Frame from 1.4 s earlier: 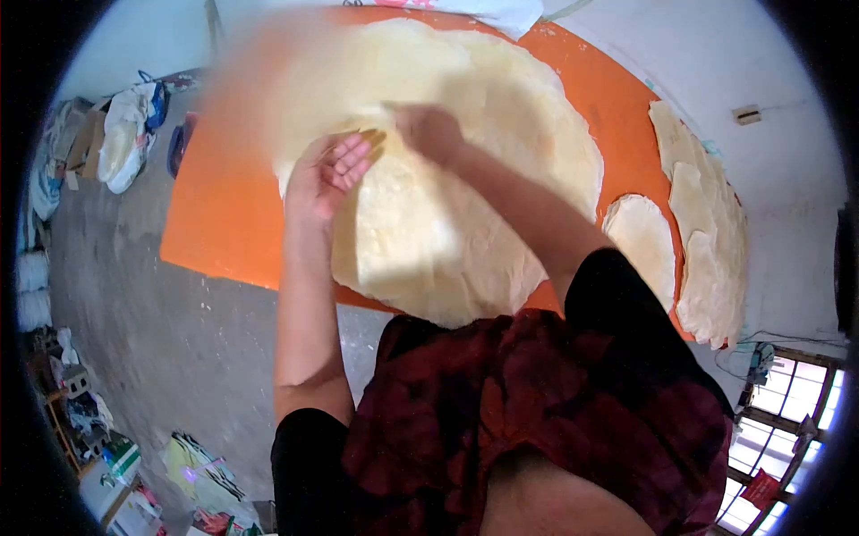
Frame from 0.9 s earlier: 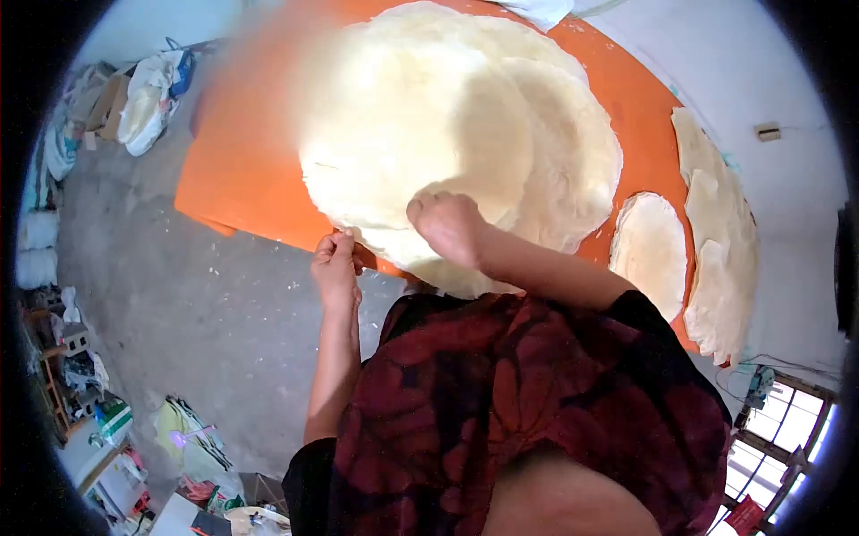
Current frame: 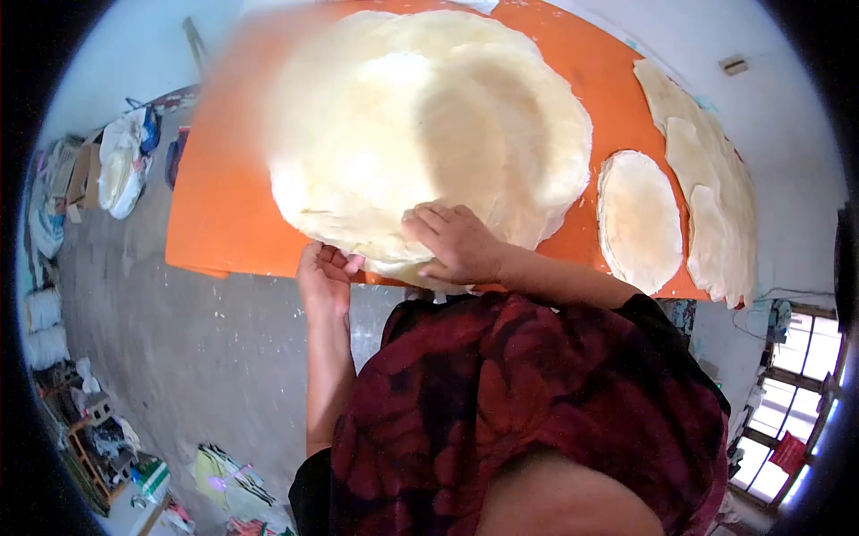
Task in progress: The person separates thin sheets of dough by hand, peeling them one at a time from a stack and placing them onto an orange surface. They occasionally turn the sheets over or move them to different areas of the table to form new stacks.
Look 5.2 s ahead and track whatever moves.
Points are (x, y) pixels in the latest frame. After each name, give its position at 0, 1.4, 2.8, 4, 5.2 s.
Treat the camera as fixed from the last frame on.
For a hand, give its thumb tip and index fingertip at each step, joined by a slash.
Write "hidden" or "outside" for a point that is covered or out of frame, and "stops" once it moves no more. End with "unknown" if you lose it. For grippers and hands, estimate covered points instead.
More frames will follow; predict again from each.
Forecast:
thin round pale dough sheets: (389, 154) (423, 176) (537, 77) (624, 115) (729, 227)
left hand: (317, 240)/(330, 232) (412, 280)/(417, 282) (397, 188)/(433, 189) (375, 251)/(388, 269) (701, 180)/(696, 171)
right hand: (426, 256)/(413, 224) (485, 265)/(485, 258) (667, 29)/(636, 25) (685, 34)/(667, 31) (779, 224)/(770, 213)

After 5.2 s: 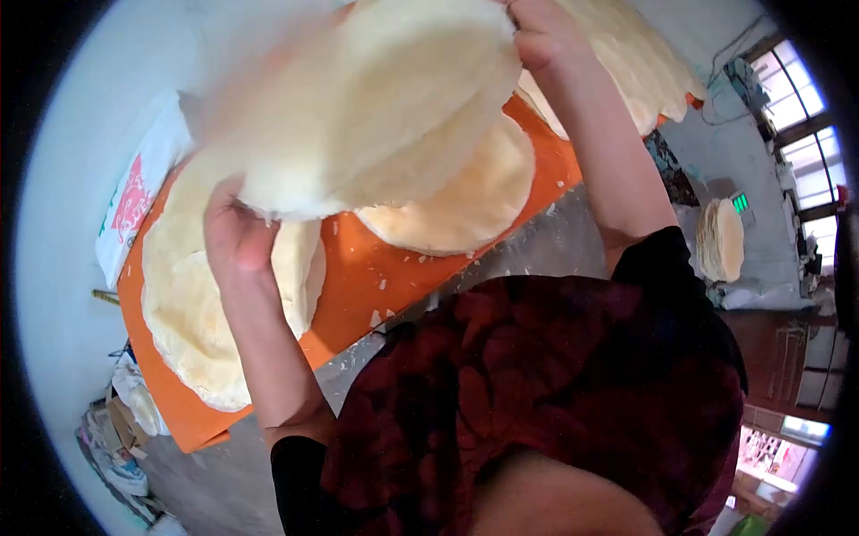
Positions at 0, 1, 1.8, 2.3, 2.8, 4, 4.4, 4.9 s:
thin round pale dough sheets: (369, 114) (437, 167) (441, 159) (443, 161) (443, 159) (441, 165) (439, 163) (435, 161)
left hand: (239, 169)/(252, 152) (385, 213)/(384, 207) (375, 203)/(387, 201) (375, 211)/(383, 211) (351, 204)/(379, 203) (372, 205)/(366, 210) (374, 208)/(374, 212) (376, 207)/(377, 206)
right hand: outside (512, 172)/(506, 171) (500, 202)/(486, 192) (480, 238)/(471, 211) (473, 205)/(466, 198) (481, 170)/(481, 149) (465, 107)/(469, 94) (465, 105)/(464, 92)

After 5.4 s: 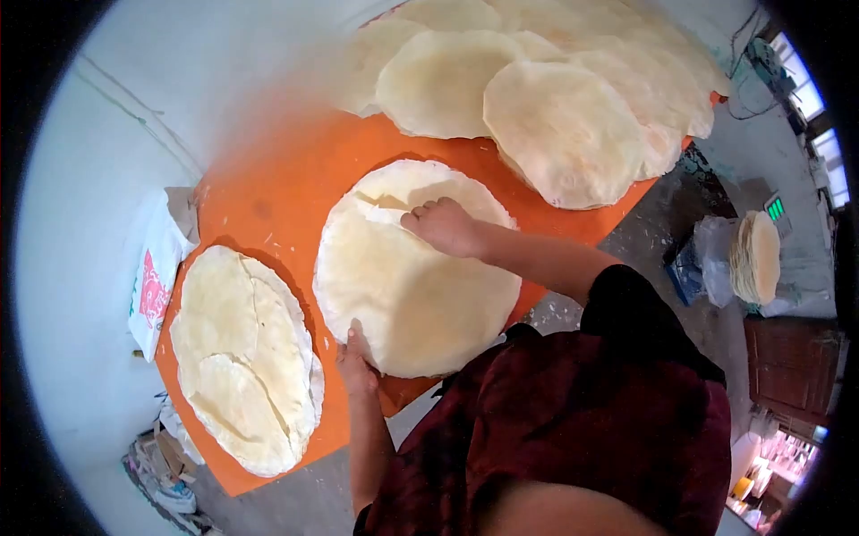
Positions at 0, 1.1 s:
left hand: (352, 328)/(355, 323) (378, 356)/(382, 359)
right hand: (424, 227)/(420, 225) (409, 177)/(407, 168)

